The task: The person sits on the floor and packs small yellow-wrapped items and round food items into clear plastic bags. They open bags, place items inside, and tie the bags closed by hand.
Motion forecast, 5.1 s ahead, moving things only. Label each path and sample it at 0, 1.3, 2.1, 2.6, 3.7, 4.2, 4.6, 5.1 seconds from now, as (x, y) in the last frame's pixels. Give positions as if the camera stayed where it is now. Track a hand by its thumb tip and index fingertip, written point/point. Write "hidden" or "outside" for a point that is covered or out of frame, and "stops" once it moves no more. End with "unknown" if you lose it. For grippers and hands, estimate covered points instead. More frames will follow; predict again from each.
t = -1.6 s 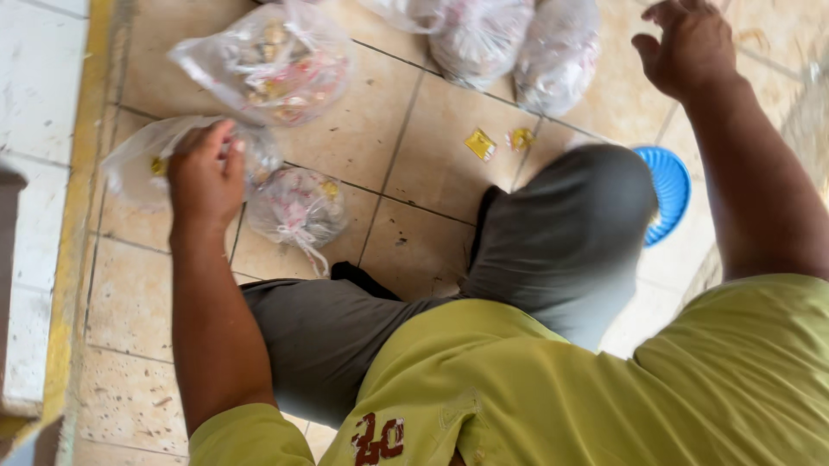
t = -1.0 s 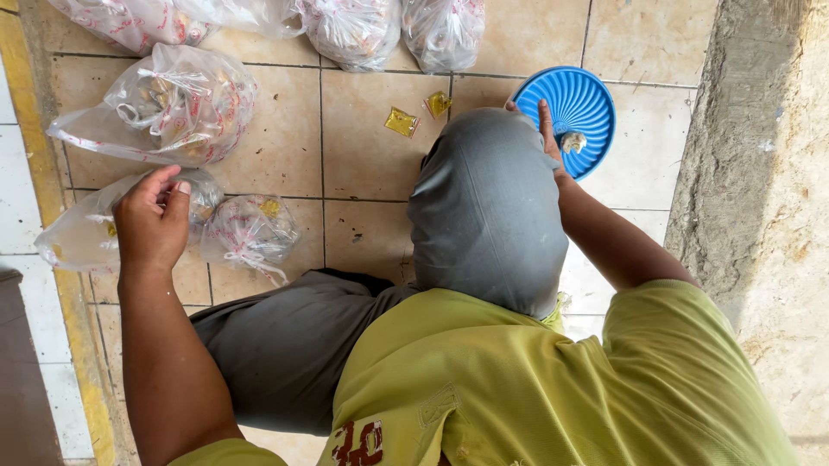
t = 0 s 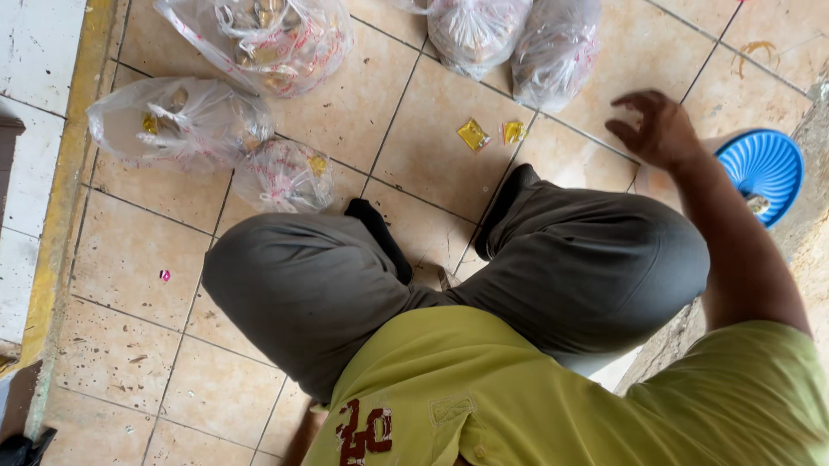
clear plastic bag of food: (477, 32) (438, 61) (419, 91) (419, 89) (405, 94) (420, 99) (408, 83) (416, 71)
left hand: (325, 344)/(330, 344) (194, 253)/(201, 250) (395, 85)/(390, 84) (409, 78)/(409, 93) (386, 62)/(385, 56) (395, 56)/(396, 43) (351, 46)/(359, 37) (368, 70)/(382, 81)
right hand: (605, 126)/(614, 102) (440, 15)/(445, 34) (458, 107)/(461, 103) (397, 100)/(412, 103) (418, 95)/(429, 96) (408, 131)/(416, 109) outside/(483, 13) outside/(487, 18)

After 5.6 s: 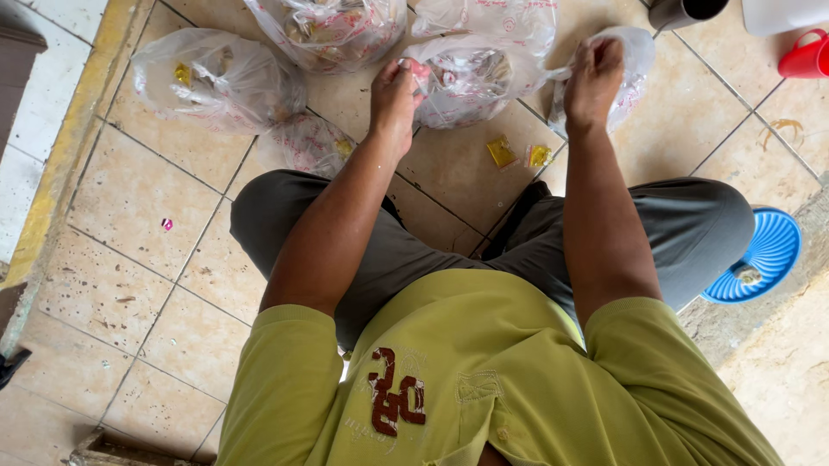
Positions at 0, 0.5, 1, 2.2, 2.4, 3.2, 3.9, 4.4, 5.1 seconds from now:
clear plastic bag of food: (469, 82) (472, 82) (467, 79) (450, 71) (450, 71) (468, 85) (436, 85) (437, 91) (431, 91)
small yellow packet: (500, 153) (500, 153) (499, 152) (493, 113) (482, 103) (518, 81) (468, 103) hidden hidden
left hand: (411, 60)/(422, 69) (415, 67)/(426, 77) (436, 76)/(435, 76) (487, 105)/(487, 97) (483, 103)/(482, 92) (459, 87)/(426, 53) (462, 95)/(467, 100) (508, 108)/(493, 119) (475, 103)/(474, 107)
right hand: (576, 57)/(581, 49) (501, 154)/(521, 138) (498, 159)/(511, 150) (504, 113)/(511, 100) (503, 109)/(509, 104) (527, 87)/(534, 87) (480, 89)/(488, 93) (454, 102)/(460, 99) (424, 107)/(430, 86)

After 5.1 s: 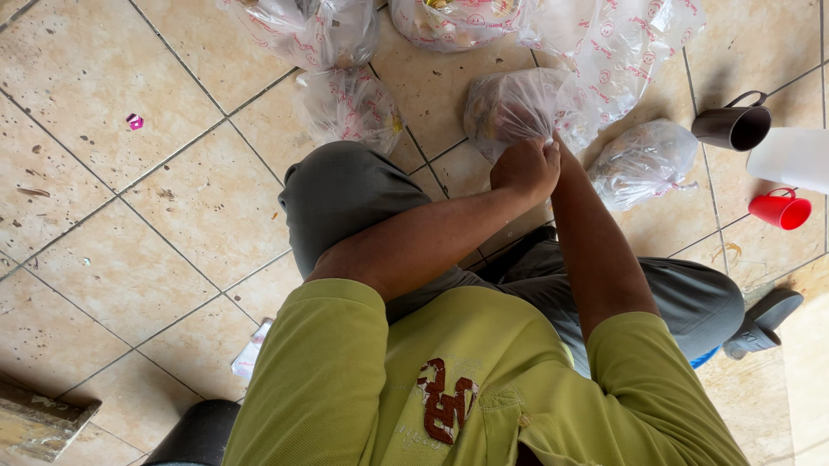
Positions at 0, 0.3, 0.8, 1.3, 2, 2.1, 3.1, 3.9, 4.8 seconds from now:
clear plastic bag of food: (516, 111) (521, 107) (549, 123) (554, 134) (581, 180) (567, 194) (527, 153) stops
left hand: (555, 145)/(544, 143) (541, 133)/(531, 135) (531, 127)/(518, 129) (524, 128)/(510, 125) (569, 197)/(566, 198) (579, 180)/(582, 181) (560, 139)/(566, 138) (520, 150)/(529, 140) (510, 161)/(501, 151)
right hand: (495, 121)/(505, 101) (507, 143)/(521, 120) (616, 168)/(626, 152) (611, 144)/(628, 135) (653, 138)/(649, 108) (665, 132)/(647, 115) (546, 160)/(546, 161) (564, 162)/(568, 161) (569, 157)/(582, 160)

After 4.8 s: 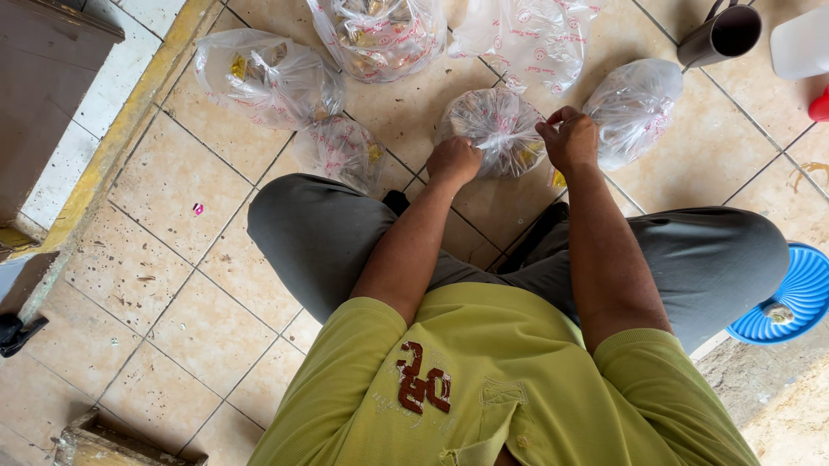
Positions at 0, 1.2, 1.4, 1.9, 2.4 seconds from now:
left hand: (476, 146)/(471, 142) (516, 156)/(508, 155) (506, 128)/(497, 121) (503, 133)/(494, 123) (480, 142)/(472, 146)
right hand: (535, 125)/(550, 124) (510, 134)/(508, 147) (522, 121)/(520, 133) (525, 121)/(523, 135) (519, 117)/(525, 125)

